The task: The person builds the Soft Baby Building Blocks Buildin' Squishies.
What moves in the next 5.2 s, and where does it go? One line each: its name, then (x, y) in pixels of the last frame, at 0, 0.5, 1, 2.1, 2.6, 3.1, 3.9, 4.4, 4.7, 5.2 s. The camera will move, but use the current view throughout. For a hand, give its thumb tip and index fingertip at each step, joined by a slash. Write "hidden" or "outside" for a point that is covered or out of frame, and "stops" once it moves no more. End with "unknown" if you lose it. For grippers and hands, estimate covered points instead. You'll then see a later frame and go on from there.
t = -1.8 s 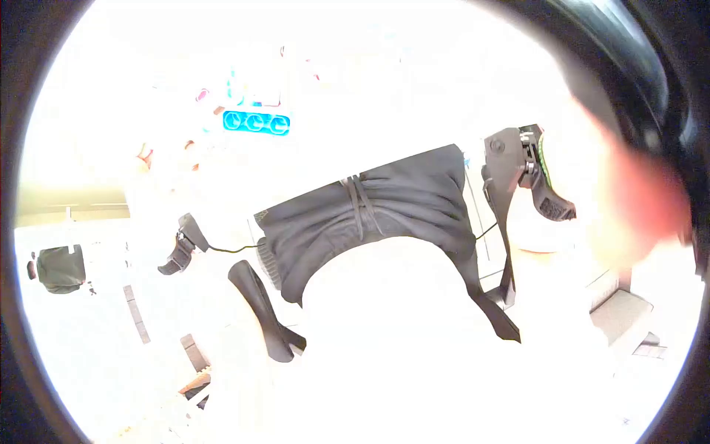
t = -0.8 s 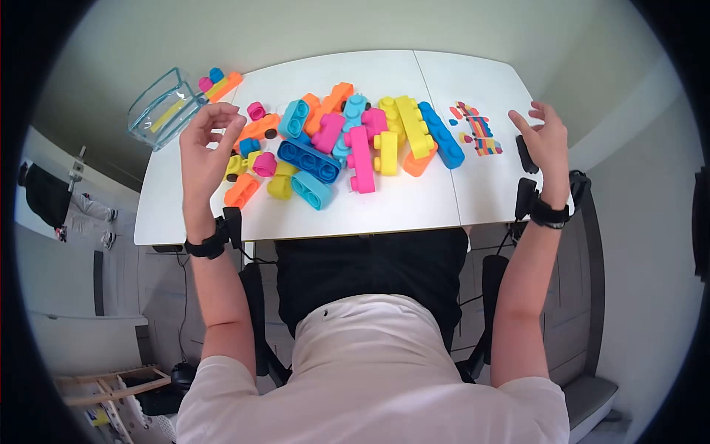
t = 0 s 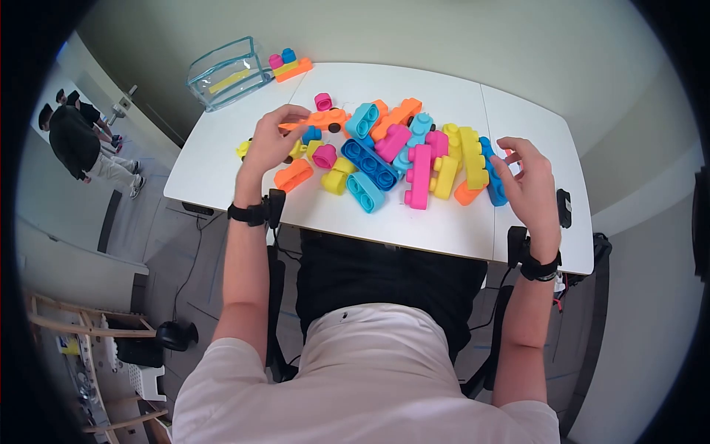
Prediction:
yellow wheeled base: (255, 149) (272, 131) (406, 247) (404, 209) (404, 209) (404, 209) (380, 209) (387, 208) (395, 206) (397, 206)
long pink block: (419, 176) (419, 176) (419, 176) (419, 176) (441, 156) (418, 190) (392, 198) (394, 198) (402, 198) (405, 196)
small pink block: (324, 157) (324, 157) (324, 157) (324, 157) (324, 157) (324, 157) (324, 157) (327, 157) (355, 168) (376, 181)
left hand: (306, 129)/(308, 113) (276, 147)/(271, 120) (395, 257)/(417, 226) (417, 196)/(421, 173) (415, 177)/(421, 164) (384, 196)/(395, 169) (329, 140)/(327, 129) (319, 162)/(320, 141) (339, 180)/(345, 157) (365, 194)/(371, 174)
right hand: (493, 156)/(501, 142) (502, 157)/(513, 141) (503, 162)/(514, 147) (517, 175)/(528, 160) (498, 187)/(511, 163) (433, 211)/(431, 175) (424, 210)/(406, 186) (422, 210)/(407, 187) (427, 210)/(413, 188) (430, 210)/(417, 188)

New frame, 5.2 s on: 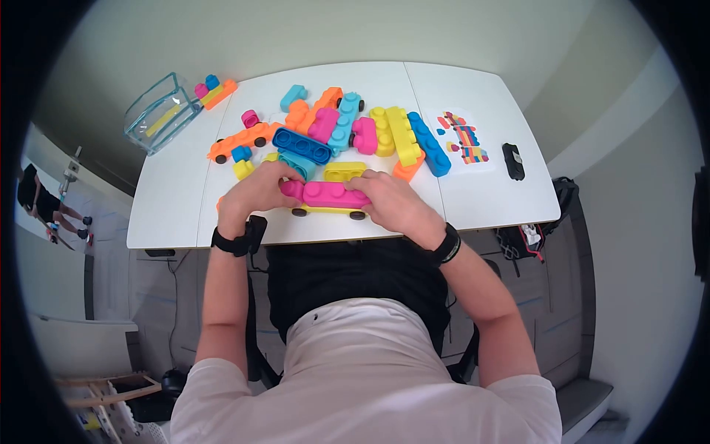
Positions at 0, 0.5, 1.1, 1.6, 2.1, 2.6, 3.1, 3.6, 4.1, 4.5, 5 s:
long pink block: (335, 195) (331, 198) (327, 202) (334, 200) (334, 200) (334, 200) (319, 206) (326, 211) (331, 206) stops
small pink block: (293, 191) (288, 197) (286, 203) (286, 203) (286, 203) (286, 203) (286, 203) hidden hidden hidden (273, 211)
light blue two-stud block: (297, 164) (297, 164) (299, 167) (300, 167) (351, 162) (349, 188) (345, 192) (341, 193) (352, 187) (355, 187) (358, 190)
small yellow block: (267, 191) (267, 191) (267, 191) (267, 191) (267, 191) (274, 189) (297, 183) (309, 193) (318, 188) (322, 190) (326, 194)
dark blue three-socket block: (302, 145) (302, 145) (302, 142) (302, 139) (282, 157) stops
left hand: (299, 203)/(301, 181) (296, 211)/(297, 186) (314, 185)/(306, 160) (302, 175)/(304, 154) (280, 166)/(283, 146) (268, 188)/(264, 173) (288, 195)/(287, 170) (303, 201)/(308, 177) (316, 198)/(321, 175) (319, 199)/(322, 173) (297, 132)/(294, 108)
right hand: (367, 202)/(349, 184) (365, 205)/(345, 185) (366, 204)/(342, 183) (373, 197)/(349, 167) (364, 174)/(353, 139) (357, 176)/(350, 168) (342, 206)/(350, 176) (351, 212)/(342, 174) (360, 203)/(351, 169) (363, 201)/(350, 170) (365, 204)/(355, 174)

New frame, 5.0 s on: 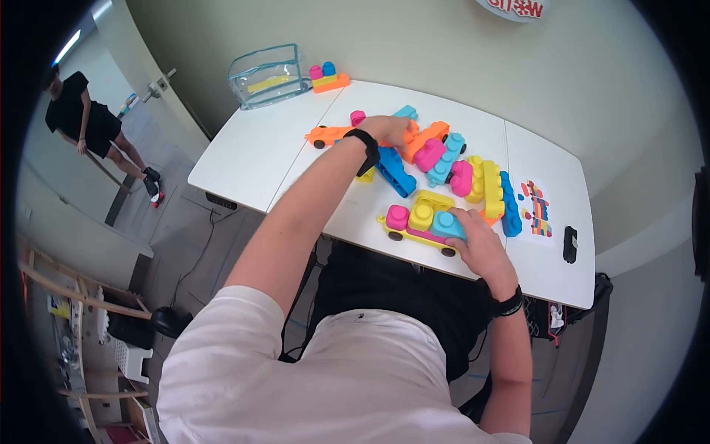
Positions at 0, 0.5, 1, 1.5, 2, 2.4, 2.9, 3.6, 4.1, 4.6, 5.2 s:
yellow wheeled base: (419, 239) (418, 243) (432, 248) (432, 248) (432, 248) (432, 248) (410, 239) (416, 241) (401, 231) (411, 199) (363, 225)
long pink block: (426, 234) (424, 239) (437, 244) (437, 244) (437, 244) (437, 244) (416, 236) (426, 239) (416, 224) (422, 192) (374, 220)
light blue two-stud block: (448, 225) (445, 230) (451, 237) (451, 237) (451, 237) (437, 235) (421, 233) (434, 235) (428, 216) (425, 183) (386, 214)
small yellow block: (420, 218) (417, 219) (385, 213) (353, 208) stops
small orange block: hidden (405, 122) (470, 203) (478, 220) (466, 225) (455, 223) (435, 217) (446, 219) (439, 195) (426, 162) (398, 197)
small orange block: hidden (412, 136) (435, 215) (444, 200) (448, 218) (432, 217) (411, 210) (423, 213) (412, 192) (397, 162) (375, 190)
light blue wheeled base: (446, 159) (446, 159) (446, 159) (446, 159) (446, 159) (446, 159) (444, 165) (484, 140) (504, 201) (492, 212) (442, 246)
left hand: (404, 151)/(406, 128) (397, 139)/(403, 115) (441, 209)/(457, 184) (445, 215)/(455, 184) (451, 231)/(447, 206) (436, 232)/(428, 201) (411, 225)/(413, 196) (427, 226)/(425, 202) (406, 216)/(414, 178) (403, 187)/(403, 145) (366, 213)/(372, 183)
right hand: (451, 239)/(452, 210) (443, 237)/(457, 201) (461, 214)/(476, 186) (466, 227)/(483, 206) (453, 238)/(468, 218) (443, 233)/(457, 211) (448, 177)/(451, 164) (510, 126)/(500, 122) (519, 167)/(508, 170) (461, 195)/(475, 183) (416, 227)/(431, 221)

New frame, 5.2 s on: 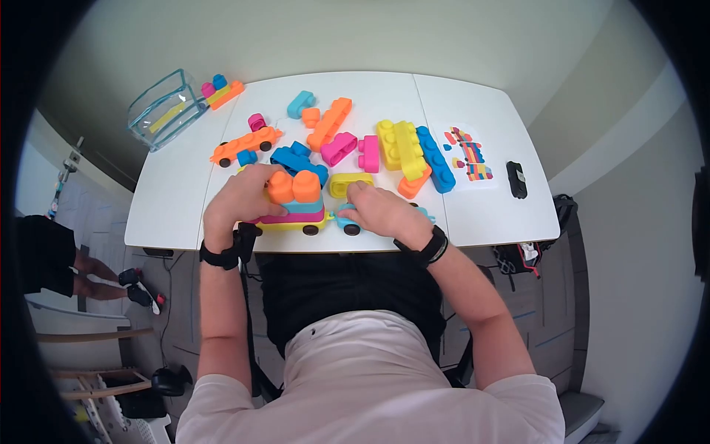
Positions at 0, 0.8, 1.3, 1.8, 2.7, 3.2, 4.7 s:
yellow wheeled base: (284, 226) (291, 231) (291, 231) (291, 231) (302, 223) (263, 226) (263, 226)
long pink block: (293, 218) (298, 225) (298, 225) (298, 225) (304, 216) (270, 222) (270, 222)
small orange block: (306, 186) (314, 202) (314, 202) (314, 202) (296, 199) (278, 200) (278, 200)
small orange block: (281, 188) (246, 191) stops
light blue wheeled base: (377, 219) (363, 223) (368, 221) (402, 220) (356, 222) (346, 227) (347, 226)
long orange block: (330, 123) (330, 123) (330, 123) (339, 120) (358, 203) (347, 209) (347, 209)
left hand: (281, 214)/(280, 180) (226, 216)/(225, 199) (282, 112)/(277, 102) (325, 120)/(310, 111) (296, 211)/(311, 184) (262, 150)/(270, 133) (241, 159)/(247, 145)
right hand: (341, 209)/(356, 197) (347, 221)/(359, 205) (360, 225)/(369, 198) (406, 182)/(418, 148) (387, 209)/(382, 186) (375, 213)/(365, 197) (378, 202)/(366, 195)

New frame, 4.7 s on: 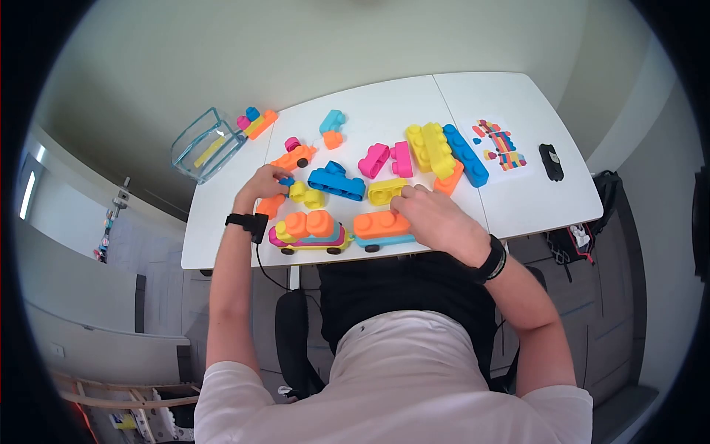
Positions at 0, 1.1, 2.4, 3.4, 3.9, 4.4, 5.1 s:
light blue wheeled base: (388, 240) (384, 240) (384, 240) (384, 240) (384, 240) (377, 241) (364, 249)
long orange block: (386, 224) (382, 228) (382, 228) (382, 228) (382, 228) (377, 234) (362, 245)
small dark blue block: (285, 182) (346, 217) (338, 221) (338, 222) (338, 220) (338, 222) (324, 226)
long yellow three-stud block: (419, 148) (419, 148) (412, 147) (374, 203) (383, 208) (372, 217) (356, 231)
long yellow four-stud block: (438, 150) (438, 150) (458, 133) stops
left hand: (285, 187)/(289, 173) (337, 231)/(349, 203) (327, 226)/(339, 210) (332, 227)/(341, 212) (330, 229)/(341, 201) (352, 233)/(353, 196) (330, 239)/(334, 212)
right hand: (414, 214)/(403, 208) (400, 207)/(402, 178) (431, 162)/(424, 147) (413, 205)/(394, 197) (409, 218)/(403, 199) (402, 222)/(389, 206) (372, 189)/(382, 175)

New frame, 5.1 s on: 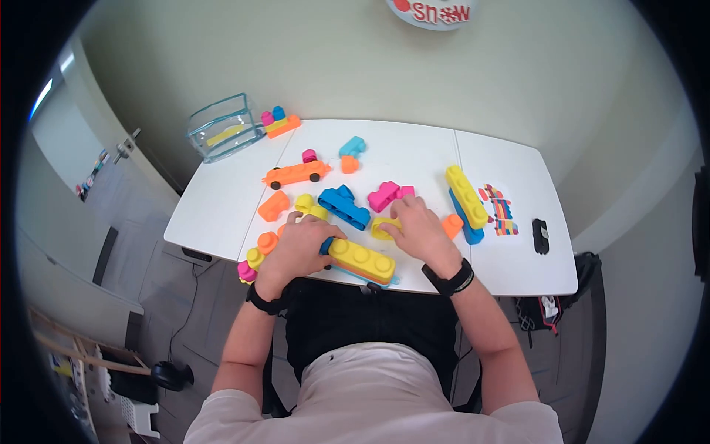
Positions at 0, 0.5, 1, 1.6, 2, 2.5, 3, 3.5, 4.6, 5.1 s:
light blue wheeled base: (357, 277) (364, 279) (375, 277) (386, 261) (382, 260) (382, 260) (382, 260) (382, 256) (385, 257) (388, 258)
long orange block: (357, 273) (363, 274) (377, 272) (388, 256) (383, 255) (383, 255) (383, 255) (384, 251) (386, 252) (390, 253)
small dark blue block: (327, 246) (334, 247) (347, 243) (358, 235) (353, 229) hidden hidden hidden hidden hidden
long yellow three-stud block: (362, 260) (365, 260) (382, 259) (394, 241) (386, 243) (386, 243) (386, 243) (388, 245) (390, 245) (398, 249)
pink two-stud block: (383, 196) (380, 199) (390, 189) (434, 197) (414, 208) (369, 219) (371, 230) stops
pink two-stud block: (405, 193) (404, 200) (404, 210) (444, 223) (431, 223) (412, 231) (403, 239) (403, 229) stops
left hand: (329, 259)/(340, 236) (338, 259)/(351, 238) (351, 255)/(364, 233) (365, 250)/(369, 225) (375, 249)/(374, 206) (364, 236)/(385, 198) (361, 241)/(384, 214) (376, 237)/(377, 212) (376, 237)/(379, 213) (381, 230)/(376, 215)
right hand: (381, 225)/(393, 214) (382, 211)/(379, 181) (384, 211)/(392, 159) (423, 216)/(444, 168) (407, 231)/(421, 177) (412, 247)/(405, 187) (411, 247)/(395, 196) (411, 225)/(402, 212) stops

